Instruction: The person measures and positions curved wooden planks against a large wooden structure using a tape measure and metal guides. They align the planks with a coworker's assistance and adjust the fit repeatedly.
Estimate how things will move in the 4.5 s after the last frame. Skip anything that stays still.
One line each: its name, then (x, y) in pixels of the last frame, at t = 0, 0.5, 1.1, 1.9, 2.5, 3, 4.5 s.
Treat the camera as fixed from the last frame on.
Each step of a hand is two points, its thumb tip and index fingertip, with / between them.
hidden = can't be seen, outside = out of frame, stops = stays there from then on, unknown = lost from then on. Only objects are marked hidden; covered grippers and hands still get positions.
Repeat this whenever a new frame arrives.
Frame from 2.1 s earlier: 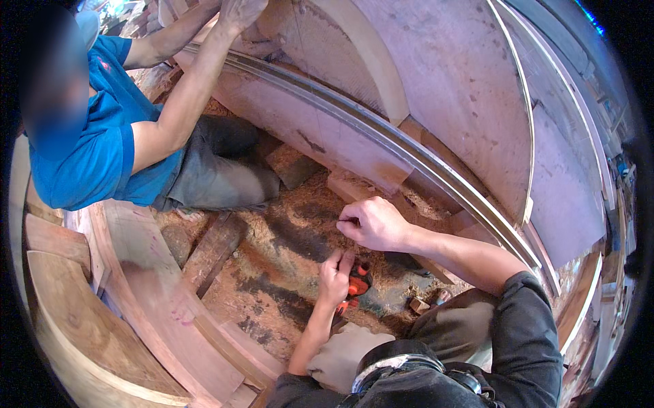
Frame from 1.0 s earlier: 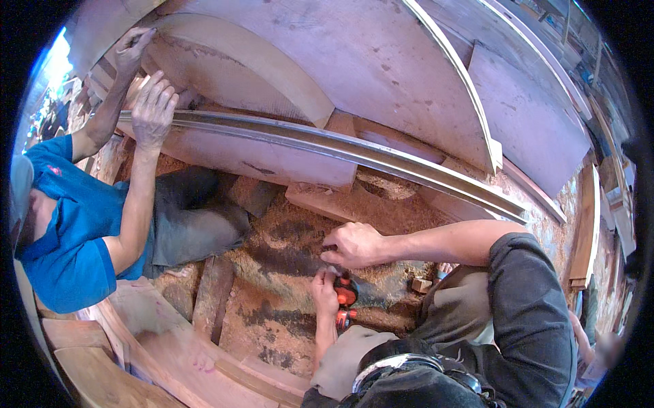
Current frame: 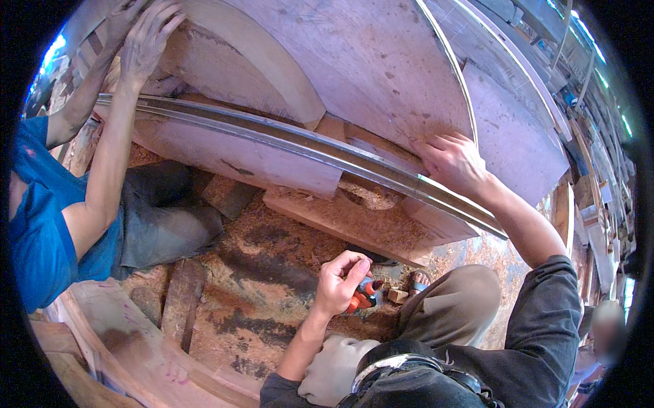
orange and black ink line reel: (362, 296) (385, 287) (400, 285) (395, 282) (401, 290) stops
left hand: (365, 263)/(367, 264) (393, 243)/(398, 249) (406, 240)/(414, 247) (398, 239)/(407, 245) (402, 242)/(417, 251) stops
right hand: (431, 159)/(420, 147) (424, 158)/(407, 138) (430, 158)/(411, 141) (426, 158)/(401, 135) (426, 155)/(402, 133) (429, 157)/(407, 132) (434, 156)/(409, 134)

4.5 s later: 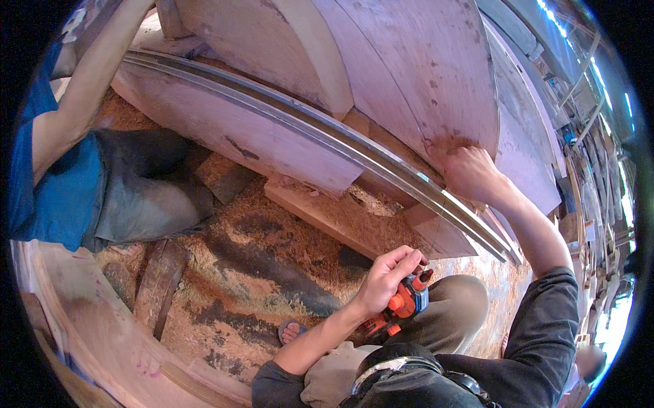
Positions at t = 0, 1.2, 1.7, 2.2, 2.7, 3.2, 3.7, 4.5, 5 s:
left hand: (415, 255)/(424, 265) (413, 253)/(423, 263) (413, 250)/(423, 262) (412, 251)/(420, 263) (411, 252)/(418, 265) (411, 251)/(420, 263) (408, 249)/(418, 261) (404, 247)/(414, 260) (403, 244)/(414, 257)
right hand: (451, 171)/(430, 146) (444, 169)/(427, 139) (448, 172)/(430, 139) (442, 164)/(426, 137) (447, 173)/(431, 144) (440, 166)/(425, 133) (438, 165)/(426, 134) stops

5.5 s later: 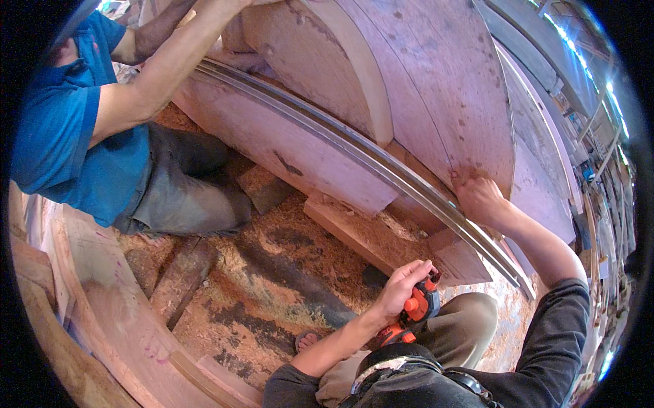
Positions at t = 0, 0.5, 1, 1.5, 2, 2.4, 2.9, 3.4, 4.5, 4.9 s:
right hand: (464, 195)/(453, 165) (464, 196)/(456, 170) (462, 195)/(457, 173) (462, 194)/(455, 170) (460, 194)/(453, 170) (460, 195)/(457, 178) (459, 196)/(458, 184) (458, 191)/(458, 179) stops

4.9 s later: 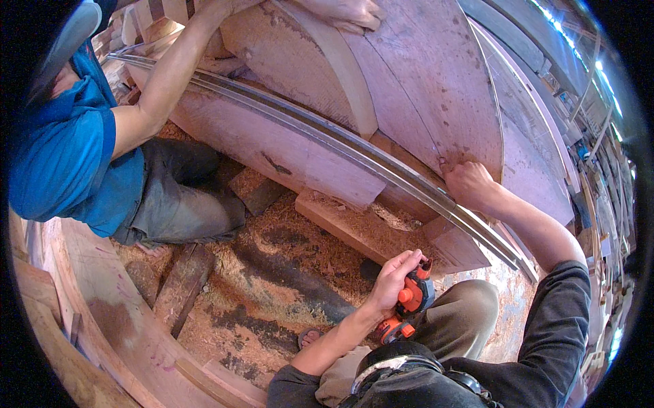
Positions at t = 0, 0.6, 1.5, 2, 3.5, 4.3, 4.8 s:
orange and black ink line reel: (413, 295) (412, 293) (412, 294) (411, 294) (399, 248) (377, 275) (377, 275)
left hand: (415, 252)/(424, 263) (414, 251)/(422, 262) (413, 252)/(421, 262) (414, 252)/(421, 261) (412, 216)/(407, 225) (360, 53)/(358, 58) (358, 47)/(354, 51)
right hand: (454, 182)/(446, 162) (452, 180)/(446, 161) (454, 185)/(454, 177) (454, 186)/(453, 177) (454, 189)/(455, 187) (445, 192)/(446, 191) (443, 193)/(446, 194)

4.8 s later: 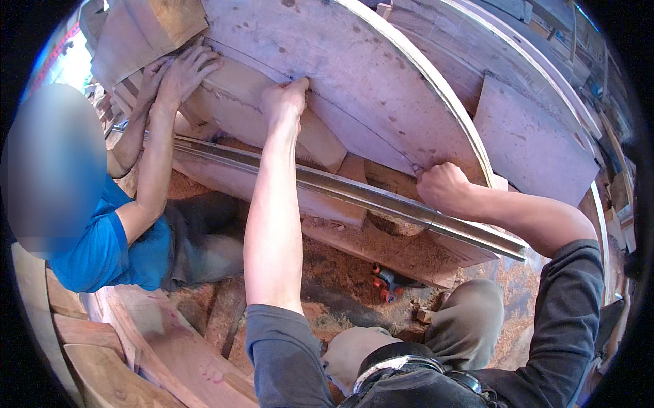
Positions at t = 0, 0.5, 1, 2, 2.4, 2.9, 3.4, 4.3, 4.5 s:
orange and black ink line reel: (384, 282) (384, 282) (384, 282) (384, 282) (384, 282) (384, 282) (361, 309) (328, 358) (316, 369)
left hand: (303, 81)/(301, 86) (279, 103)/(280, 110) (304, 215)/(311, 225) (310, 314)/(308, 302) (313, 351)/(309, 344) (338, 386)/(334, 381) (313, 389)/(315, 383) outside outside
right hand: (431, 196)/(435, 194) (432, 192)/(437, 190) (442, 195)/(434, 176) (317, 316)/(310, 301) (315, 349)/(310, 341) (333, 382)/(329, 375) (370, 315)/(353, 289) (347, 353)/(323, 338) (338, 355)/(311, 349)

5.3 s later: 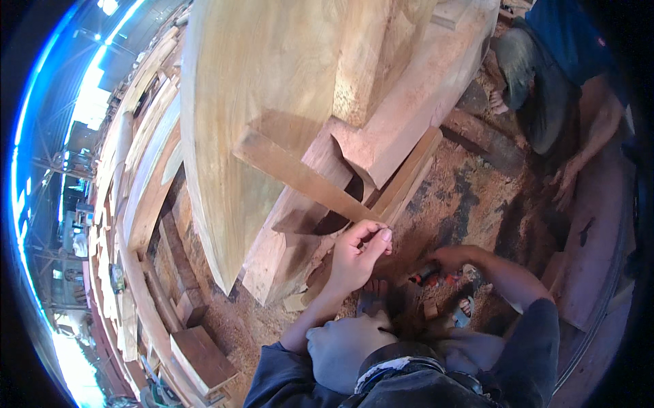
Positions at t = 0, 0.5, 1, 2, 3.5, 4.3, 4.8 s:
orange and black ink line reel: (430, 272) (423, 260) stops
wooden T-shaped square: (366, 215) (356, 213) (382, 215) (503, 230) stops
left hand: (386, 233)/(389, 232) (350, 273)/(353, 269) (314, 301)/(316, 295) (279, 243)/(281, 244) (249, 207)/(246, 204) (263, 202)/(272, 216) (271, 196)/(278, 214)
right hand: (442, 282)/(429, 269) (362, 228)/(361, 191) (376, 222)/(378, 182) (493, 225)/(510, 217) (449, 281)/(469, 269) (427, 300)/(432, 294) (428, 298)/(432, 293)

